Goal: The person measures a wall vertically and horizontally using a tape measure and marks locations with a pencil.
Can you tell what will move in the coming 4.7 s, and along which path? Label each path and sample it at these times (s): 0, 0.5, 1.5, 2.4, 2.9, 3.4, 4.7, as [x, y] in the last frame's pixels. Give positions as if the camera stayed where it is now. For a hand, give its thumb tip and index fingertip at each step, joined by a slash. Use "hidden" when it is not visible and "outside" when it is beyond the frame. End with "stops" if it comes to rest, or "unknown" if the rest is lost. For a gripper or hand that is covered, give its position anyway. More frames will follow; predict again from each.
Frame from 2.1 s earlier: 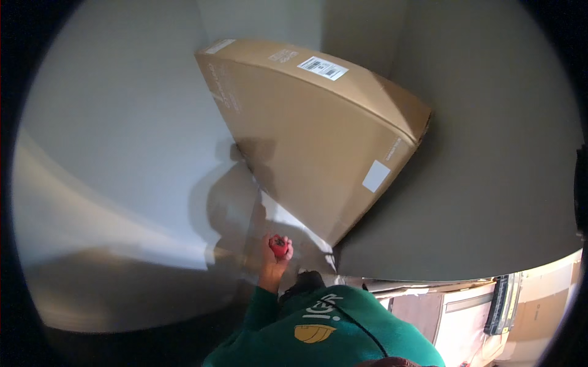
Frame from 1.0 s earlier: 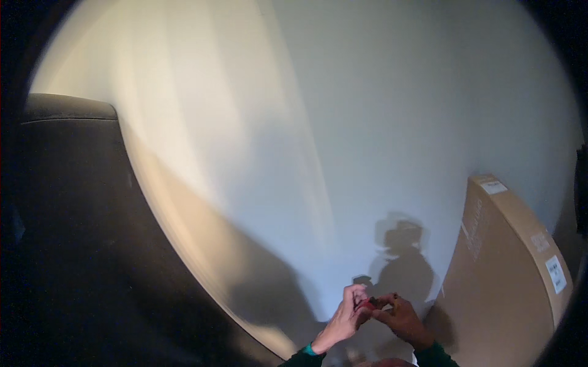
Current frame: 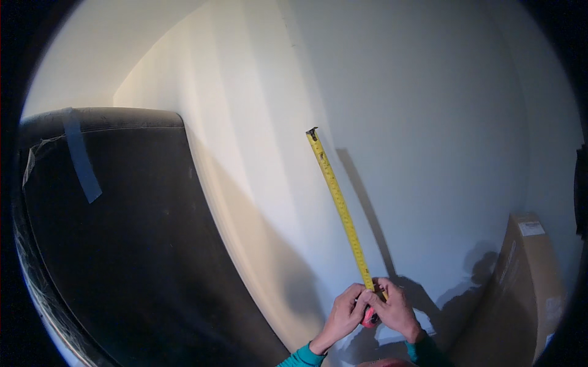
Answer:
red tape measure with yellow blade: [369, 317] [367, 314] [366, 268] [361, 269] [361, 267] [361, 253] [362, 241]
yellow pencil: [384, 295] [378, 302] [376, 252] [372, 256] [376, 252] [421, 198] [347, 24]
left hand: [368, 292]/[368, 296] [336, 153]/[334, 163] [331, 74]/[322, 64] [337, 69]/[331, 64] [335, 71]/[328, 68] [338, 70]/[330, 67] [338, 71]/[329, 61]
right hand: [365, 295]/[371, 283] [367, 299]/[369, 304] [368, 248]/[371, 253] [369, 253]/[371, 255] [368, 248]/[373, 250] [409, 186]/[395, 197] [331, 29]/[330, 30]

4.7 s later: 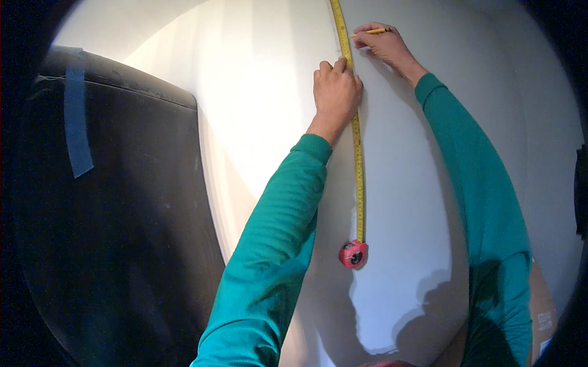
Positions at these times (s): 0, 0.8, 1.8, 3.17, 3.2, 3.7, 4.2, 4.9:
yellow pencil: [372, 32] [355, 19] [352, 18] [381, 33] [381, 32] [378, 34] [369, 46] [380, 61]
left hand: [355, 77]/[347, 66] [354, 75]/[346, 65] [355, 73]/[347, 62] [350, 80]/[342, 76] [350, 81]/[341, 77] [358, 69]/[350, 70] [359, 68]/[352, 65] [343, 68]/[331, 66]
right hand: [356, 34]/[354, 35] [346, 32]/[355, 37] [346, 31]/[356, 36] [360, 31]/[359, 33] [361, 31]/[360, 33] [364, 36]/[358, 35] [356, 49]/[357, 42] [362, 55]/[361, 52]

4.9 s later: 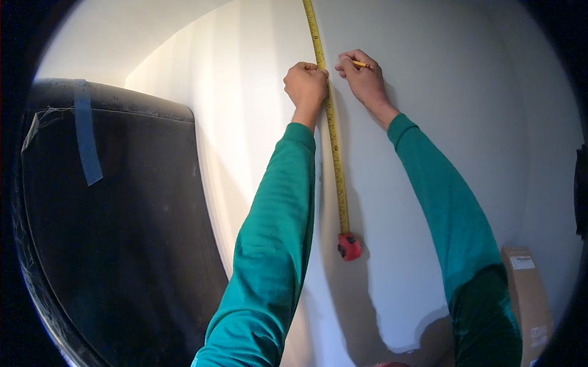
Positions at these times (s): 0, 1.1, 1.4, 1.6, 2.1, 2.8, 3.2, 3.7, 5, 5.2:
red tape measure with yellow blade: [349, 246] [346, 244] [336, 246] [329, 242] [330, 241] [340, 244] [339, 241] stops
yellow pencil: [359, 63] [331, 43] [333, 37] [337, 36] [329, 25] [337, 25] [335, 26] [338, 27] [329, 31] [327, 31]
right hand: [342, 59]/[341, 56] [316, 47]/[320, 33] [319, 41]/[321, 31] [318, 36]/[317, 33] [312, 37]/[316, 41] [319, 36]/[329, 45] [319, 38]/[326, 43] [319, 37]/[322, 44] [315, 40]/[324, 44] [314, 41]/[322, 43]

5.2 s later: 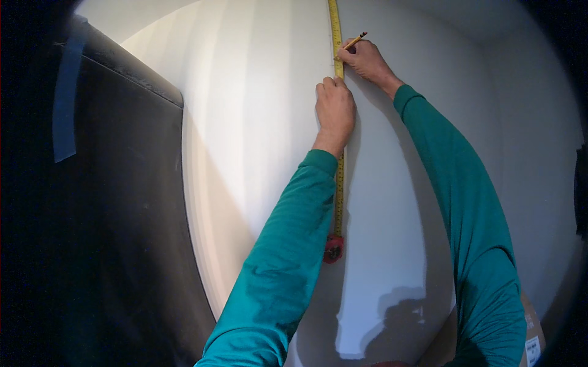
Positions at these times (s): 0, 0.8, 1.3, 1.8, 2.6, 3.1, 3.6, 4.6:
red tape measure with yellow blade: [334, 249] [334, 249] [334, 248] [335, 249] [331, 247] [346, 247] [354, 243] [366, 256]
yellow pencil: [352, 43] [352, 42] [351, 41] [374, 48] [362, 71] [368, 81] [393, 103] [360, 276]
left hand: [344, 87]/[337, 82] [342, 92]/[338, 85] [345, 85]/[340, 80] [343, 92]/[339, 85] [339, 90]/[333, 79] [343, 96]/[328, 93] [363, 141]/[365, 150] [309, 115]/[314, 118]
right hand: [339, 50]/[343, 54] [339, 50]/[343, 54] [338, 49]/[343, 50] [357, 48]/[355, 53] [345, 70]/[350, 65] [351, 82]/[358, 75] [364, 92]/[372, 89] [344, 265]/[342, 271]

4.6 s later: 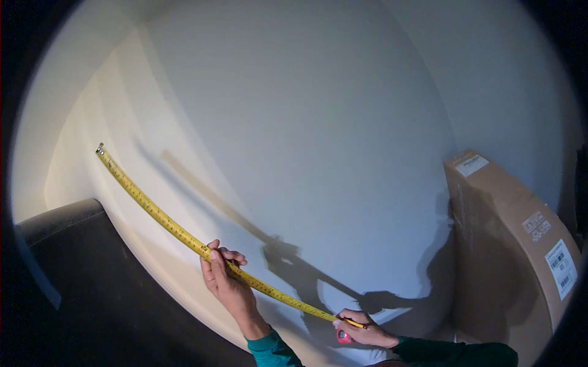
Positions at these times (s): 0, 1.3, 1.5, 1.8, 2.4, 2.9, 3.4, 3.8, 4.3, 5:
red tape measure with yellow blade: [344, 334] [367, 309] [360, 318] [351, 323] [350, 325] [346, 326] [346, 324] [346, 325] [347, 326] [357, 307]
yellow pencil: [355, 323] [380, 288] [372, 300] [361, 306] [360, 309] [356, 306] [357, 305] [358, 307] [358, 307] [321, 112]
left hand: [208, 253]/[217, 242] [187, 226]/[189, 222] [193, 221]/[192, 215] [211, 190]/[202, 186] [233, 173]/[219, 172] [236, 160]/[222, 162] [233, 156]/[218, 159] [233, 158]/[218, 160] [229, 160]/[219, 162] [235, 160]/[226, 162]
right hand: [335, 323]/[337, 325] [363, 282]/[366, 281] [355, 292]/[359, 292] [347, 297]/[351, 296] [349, 300]/[351, 296] [343, 300]/[347, 296] [343, 297]/[348, 295] [343, 299]/[347, 296] [342, 299]/[348, 297] [289, 120]/[282, 117]

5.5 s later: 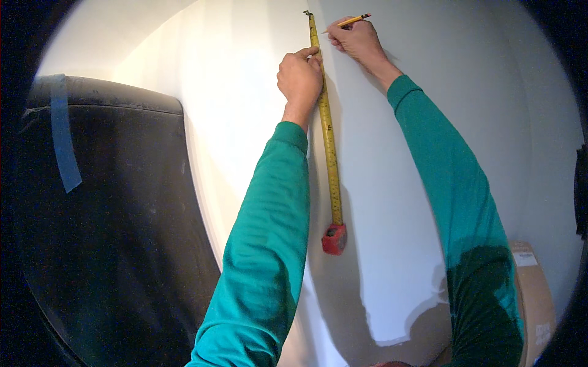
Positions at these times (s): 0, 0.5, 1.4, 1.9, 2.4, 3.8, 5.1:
yellow pencil: [349, 22] [342, 22] [343, 24] [342, 24] [352, 29] [339, 33] [340, 32]

